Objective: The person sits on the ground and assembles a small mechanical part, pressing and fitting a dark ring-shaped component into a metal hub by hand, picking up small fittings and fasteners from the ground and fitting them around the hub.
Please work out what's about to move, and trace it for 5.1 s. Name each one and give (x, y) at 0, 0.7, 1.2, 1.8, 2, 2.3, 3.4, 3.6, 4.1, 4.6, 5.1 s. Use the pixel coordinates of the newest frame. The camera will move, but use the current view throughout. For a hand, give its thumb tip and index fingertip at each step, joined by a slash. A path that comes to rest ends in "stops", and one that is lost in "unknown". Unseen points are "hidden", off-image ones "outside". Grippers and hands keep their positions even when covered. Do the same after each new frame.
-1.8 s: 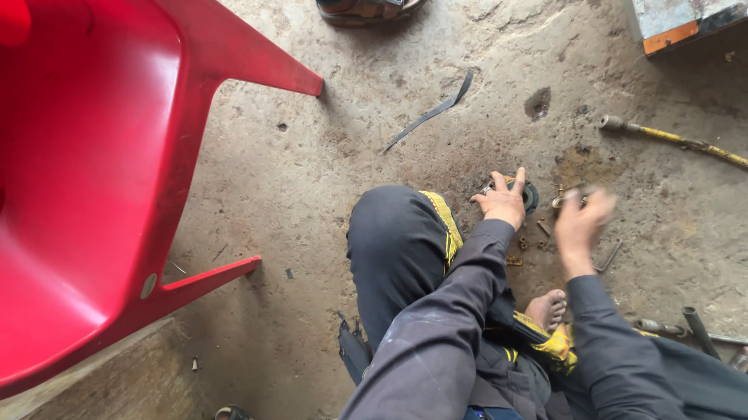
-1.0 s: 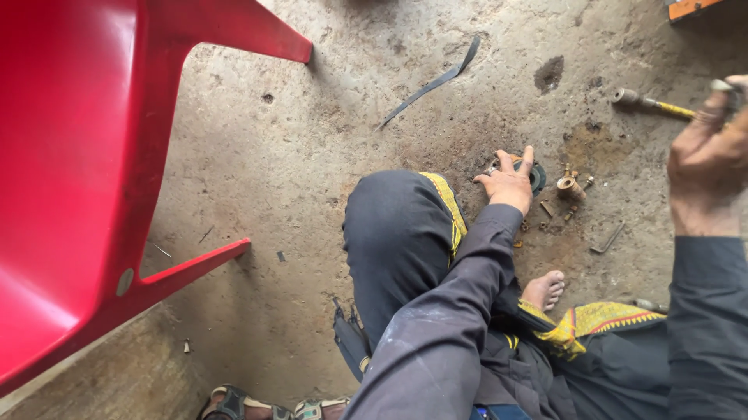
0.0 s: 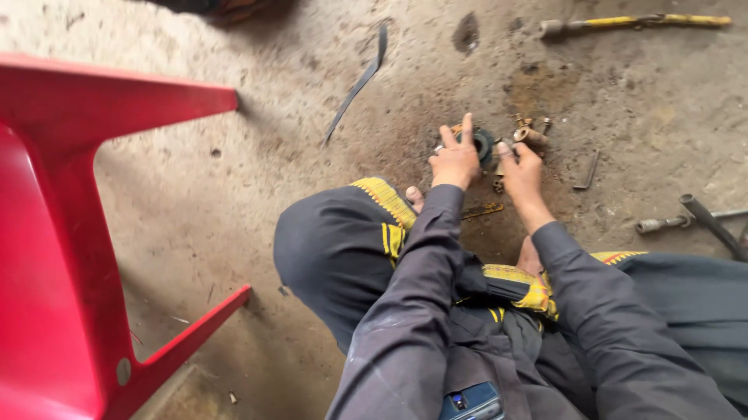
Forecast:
left hand: (471, 158)/(465, 111) (477, 165)/(459, 95) (478, 165)/(455, 97) (475, 163)/(452, 97) (474, 161)/(451, 97) (473, 162)/(452, 97) (473, 164)/(452, 99) (475, 150)/(451, 98) (473, 167)/(452, 109) (473, 174)/(452, 112) (473, 174)/(453, 115)
right hand: (501, 139)/(503, 150) (485, 128)/(492, 139) (485, 128)/(490, 135) (481, 131)/(487, 138) (477, 131)/(485, 136) (474, 126)/(485, 137) (470, 124)/(485, 137) (471, 129)/(482, 135) (481, 141)/(488, 146) stops

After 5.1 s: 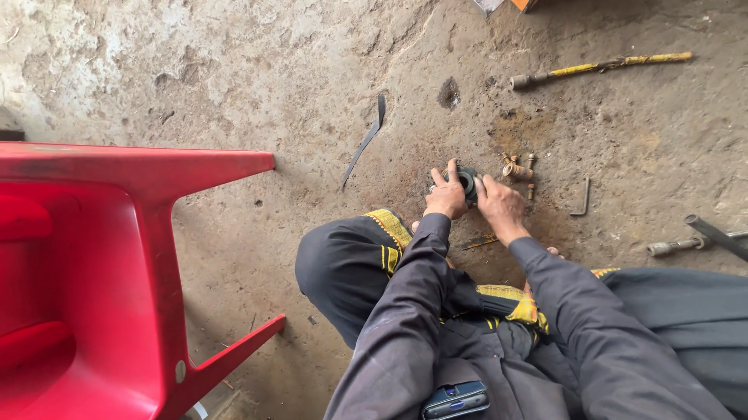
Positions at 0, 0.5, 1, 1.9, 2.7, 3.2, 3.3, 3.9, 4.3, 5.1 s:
left hand: (474, 204)/(450, 154) (466, 211)/(452, 158) (472, 206)/(435, 168) (466, 207)/(454, 152) stops

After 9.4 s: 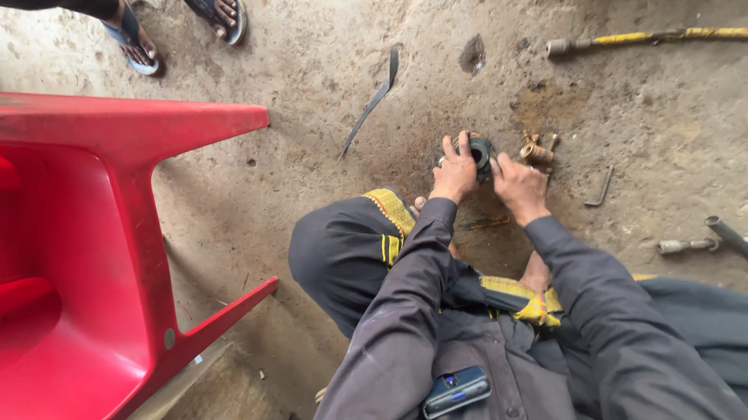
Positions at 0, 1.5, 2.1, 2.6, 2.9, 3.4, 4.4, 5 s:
small folded piece of sandpaper: hidden hidden hidden hidden hidden hidden (541, 112) (525, 157)
left hand: (479, 180)/(462, 127) (483, 175)/(466, 123) (476, 170)/(466, 123) (475, 167)/(464, 125) (475, 165)/(463, 124) (480, 165)/(460, 123) (498, 167)/(458, 119) (493, 172)/(475, 110)
right hand: (490, 149)/(500, 156) (506, 170)/(509, 173) (493, 160)/(497, 170) (493, 152)/(500, 162) (494, 150)/(501, 157) (497, 151)/(506, 158) (529, 111)/(524, 116) (512, 158)/(512, 161)

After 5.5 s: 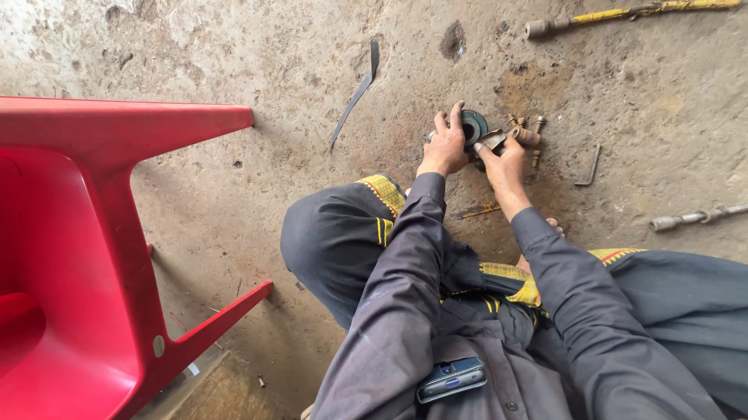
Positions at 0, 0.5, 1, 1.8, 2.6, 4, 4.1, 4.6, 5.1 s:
small folded piece of sandpaper: (492, 140) (497, 126) (513, 114) (496, 107) (492, 91) (485, 97) (484, 97) (547, 142) (533, 158)
left hand: (474, 158)/(459, 97) (475, 151)/(459, 97) (485, 154)/(458, 99) (479, 149)/(455, 99) (482, 151)/(463, 95) (479, 152)/(464, 94) (485, 152)/(466, 92) (492, 136)/(457, 104) (514, 161)/(510, 152)
right hand: (478, 143)/(485, 139) (488, 132)/(489, 144) (505, 122)/(505, 122) (491, 120)/(499, 124) (496, 104)/(504, 106) (484, 114)/(492, 107) (490, 97)/(498, 94) (539, 150)/(536, 156) (530, 168)/(558, 139)

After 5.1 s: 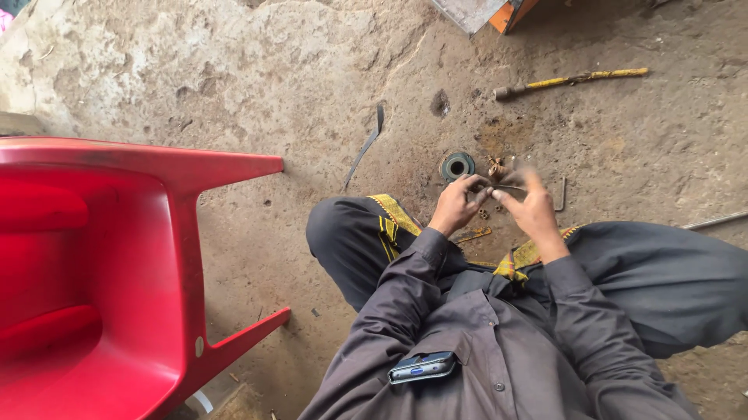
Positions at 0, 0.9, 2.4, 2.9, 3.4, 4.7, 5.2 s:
small folded piece of sandpaper: (503, 186) (494, 176) (487, 173) (483, 162) stops
left hand: (489, 188)/(486, 183) (470, 189)/(438, 143) (475, 189)/(448, 150) (474, 188)/(448, 149) (475, 187)/(448, 147) (474, 192)/(456, 147) (471, 194)/(460, 148)
right hand: (500, 192)/(518, 170) (487, 173)/(486, 168) (474, 172)/(484, 172) (474, 166)/(483, 166) (475, 161)/(484, 162) stops

